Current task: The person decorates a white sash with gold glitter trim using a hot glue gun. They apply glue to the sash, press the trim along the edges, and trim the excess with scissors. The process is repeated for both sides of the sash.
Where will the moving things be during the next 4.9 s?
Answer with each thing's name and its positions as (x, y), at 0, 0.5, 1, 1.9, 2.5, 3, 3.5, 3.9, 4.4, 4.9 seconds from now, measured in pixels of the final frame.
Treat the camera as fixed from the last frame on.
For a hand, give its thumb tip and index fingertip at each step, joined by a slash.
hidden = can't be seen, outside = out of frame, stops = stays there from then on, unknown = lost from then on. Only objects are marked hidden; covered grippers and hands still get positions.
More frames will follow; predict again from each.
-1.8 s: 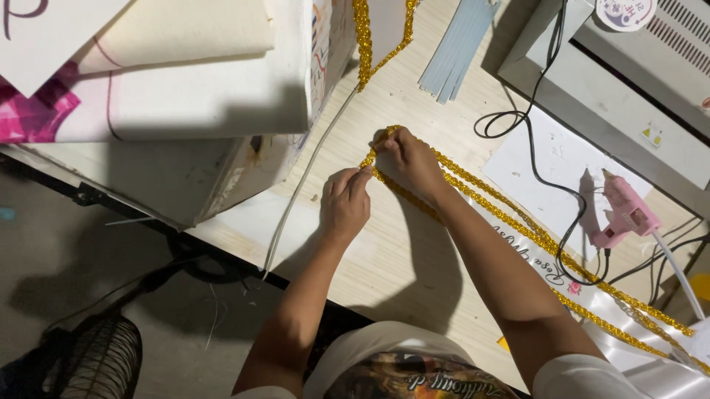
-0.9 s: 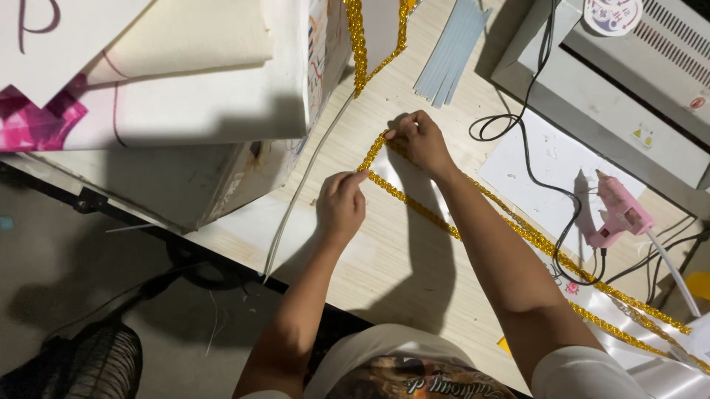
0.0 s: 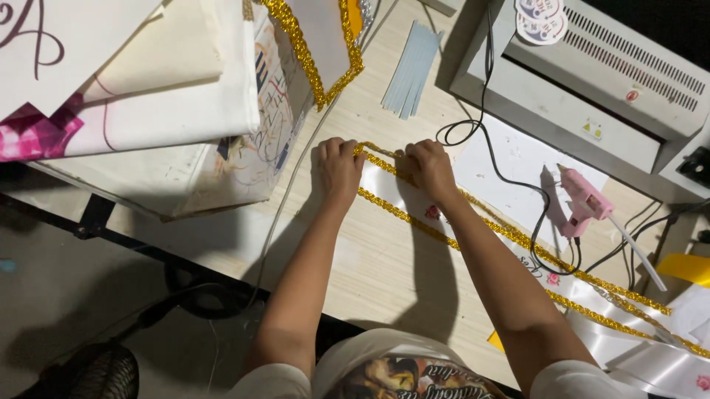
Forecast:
white Rosa Mystica sash with gold edging: (505, 249) (470, 233) (508, 248) (464, 233) (464, 232) (477, 236) (476, 234) stops
loose strand of gold glitter trim: (488, 213) (515, 230) (488, 207) (503, 222) (546, 257) (458, 198) (454, 197) (452, 196) (451, 196) (446, 195)
left hand: (363, 156)/(354, 143) (363, 156)/(357, 152) (379, 174)/(375, 148) (307, 166)/(315, 186) (382, 183)/(375, 156) (330, 187)/(331, 189) (379, 192)/(367, 173) (367, 178)/(369, 177) (369, 182)/(369, 177) (361, 179)/(365, 180)
right hand: (411, 159)/(408, 150) (418, 156)/(419, 158) (381, 179)/(377, 147) (389, 174)/(385, 146) (392, 164)/(382, 137) (411, 155)/(403, 128) (398, 151)/(389, 129) (394, 151)/(385, 133) stops

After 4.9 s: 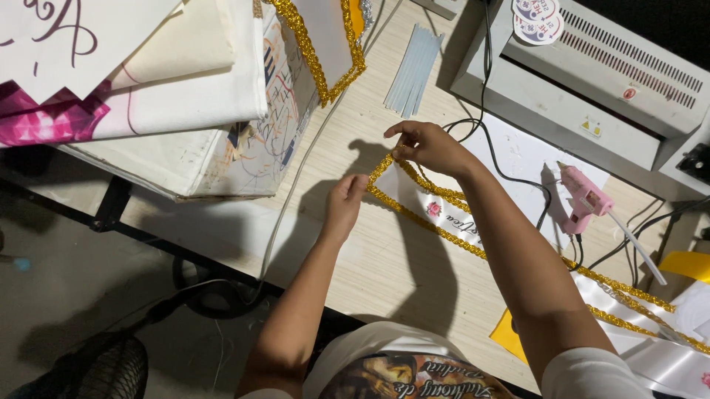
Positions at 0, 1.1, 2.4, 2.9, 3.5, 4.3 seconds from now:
white Rosa Mystica sash with gold edging: (475, 233) (472, 232) (510, 247) (523, 253) (521, 253) (488, 229)
loose strand of gold glitter trim: (449, 193) (448, 193) (520, 240) (490, 218) (487, 204) (492, 213)
blue-handled scissors: (519, 316) (519, 316) (519, 316) (519, 299) (588, 317) (482, 232)
left hand: (366, 178)/(370, 179) (369, 178)/(370, 179) (429, 175)/(426, 164) (425, 169)/(437, 162) (420, 174)/(440, 145) (442, 189)/(469, 157)
right hand: (396, 151)/(387, 137) (393, 156)/(384, 142) (490, 192)/(488, 180) (536, 322)/(544, 318) (603, 361)/(603, 328) (511, 303)/(479, 255)

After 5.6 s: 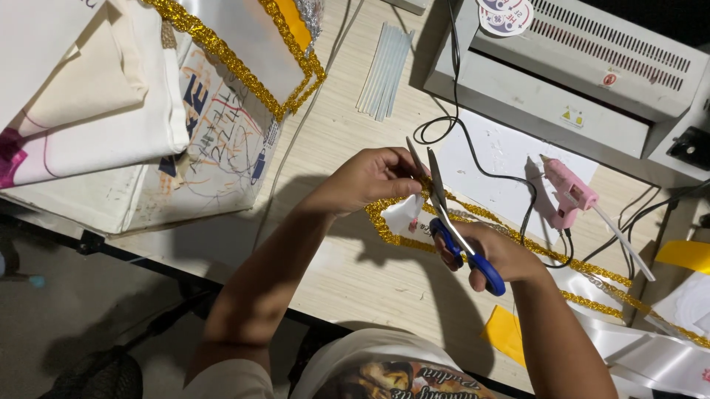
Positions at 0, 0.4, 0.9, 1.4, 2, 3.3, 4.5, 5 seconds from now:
white Rosa Mystica sash with gold edging: (427, 227) (426, 228) (421, 226) (419, 229) (458, 235) (475, 245) (480, 154) (611, 173)
loose strand of gold glitter trim: (488, 215) (488, 217) (488, 219) (486, 221) (464, 212) stops
blue-handled scissors: (446, 219) (443, 217) (432, 212) (431, 214) (460, 289) (488, 290) stops
left hand: (418, 189)/(426, 177) (416, 188)/(422, 180) (410, 184)/(414, 176) (405, 186)/(412, 176) (322, 152)/(323, 150) (330, 174)/(324, 161) (455, 184)/(457, 134) (419, 202)/(427, 189)
right hand: (483, 289)/(439, 250) (477, 284)/(440, 251) (465, 278)/(437, 247) (453, 279)/(432, 246) (483, 316)/(479, 292) (355, 147)/(355, 152) unknown

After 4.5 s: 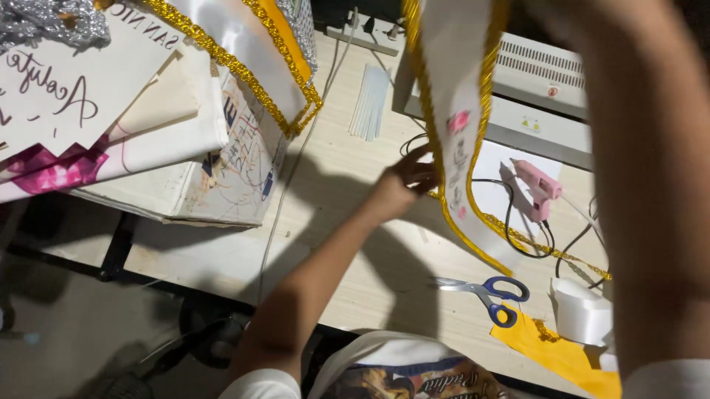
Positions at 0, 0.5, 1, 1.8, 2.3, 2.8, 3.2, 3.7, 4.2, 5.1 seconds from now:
white Rosa Mystica sash with gold edging: (457, 161) (567, 167) (496, 253) (490, 250) stops
loose strand of gold glitter trim: (516, 234) (516, 234) (516, 234) (517, 206) (538, 207) (471, 224) (477, 228) (460, 230) (438, 233) (425, 232)
pink hot glue gun: (538, 186) (538, 186) (538, 186) (538, 186) (538, 186) (545, 180) (537, 170) (545, 151) (398, 166) (366, 181)
left hand: (438, 181)/(434, 140) (409, 203)/(414, 192) (370, 199)/(368, 196) (441, 190)/(438, 180) (448, 189)/(449, 185) (391, 227)/(391, 223) (374, 236)/(370, 231) stops

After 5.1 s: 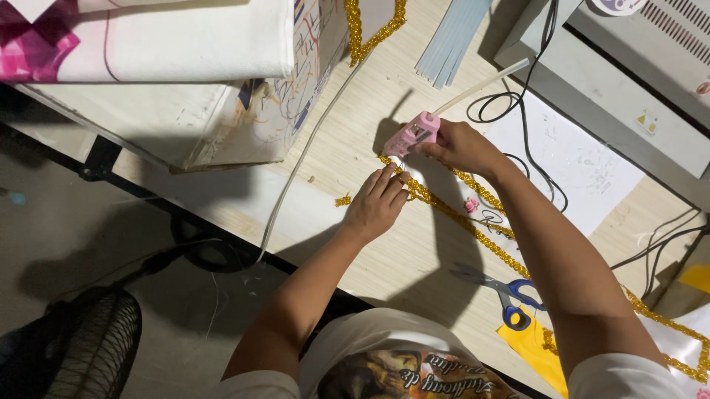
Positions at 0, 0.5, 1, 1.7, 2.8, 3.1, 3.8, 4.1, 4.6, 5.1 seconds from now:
loose strand of gold glitter trim: (488, 225) (490, 225) (491, 224) (493, 224) (496, 225) (507, 228) (513, 210) (506, 202) (474, 174) (467, 144)
pink hot glue gun: (413, 135) (420, 130) (426, 122) (436, 115) (443, 121) (569, 137) (613, 171) stops
left hand: (404, 199)/(399, 193) (404, 198)/(400, 194) (404, 197)/(400, 193) (404, 198)/(401, 193) (405, 197)/(402, 193) (407, 196)/(405, 191) (448, 191)/(451, 181) (469, 196)/(467, 193) (378, 144)/(381, 134) (374, 140)/(375, 138)
right hand: (418, 152)/(424, 142) (424, 146)/(433, 135) (431, 139)/(440, 129) (439, 131)/(445, 124) (450, 138)/(465, 134) (552, 153)/(557, 146) (602, 225)/(627, 221) (490, 221)/(515, 190) (431, 151)/(425, 148) (414, 114)/(413, 112)

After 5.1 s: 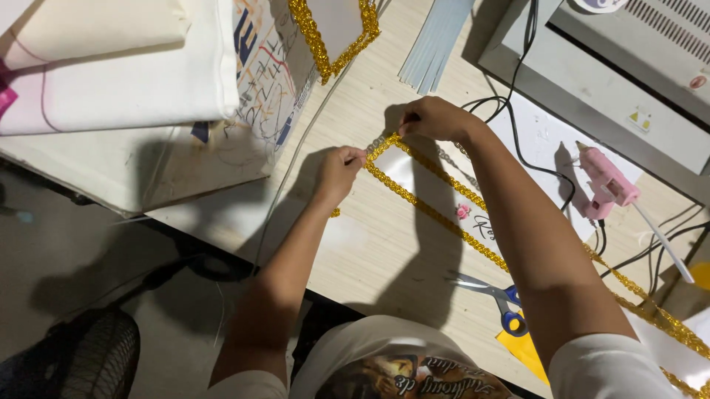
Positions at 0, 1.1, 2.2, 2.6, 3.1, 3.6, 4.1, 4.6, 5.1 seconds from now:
loose strand of gold glitter trim: (457, 161) (443, 149) (566, 233) (564, 232) (564, 230) (534, 215) (517, 209) stops
left hand: (365, 159)/(366, 157) (371, 164)/(367, 164) (372, 164)/(364, 166) (364, 161)/(359, 162) (372, 183)/(376, 171) (382, 189)/(374, 172) (387, 193)/(373, 172) (386, 192)/(372, 173) (363, 174)/(356, 172)
right hand: (403, 134)/(402, 131) (394, 136)/(398, 126) (394, 136)/(397, 125) (395, 135)/(396, 124) (396, 133)/(398, 124) (392, 139)/(391, 126) (394, 144)/(395, 134) (394, 153)/(392, 133) (394, 153)/(390, 134)

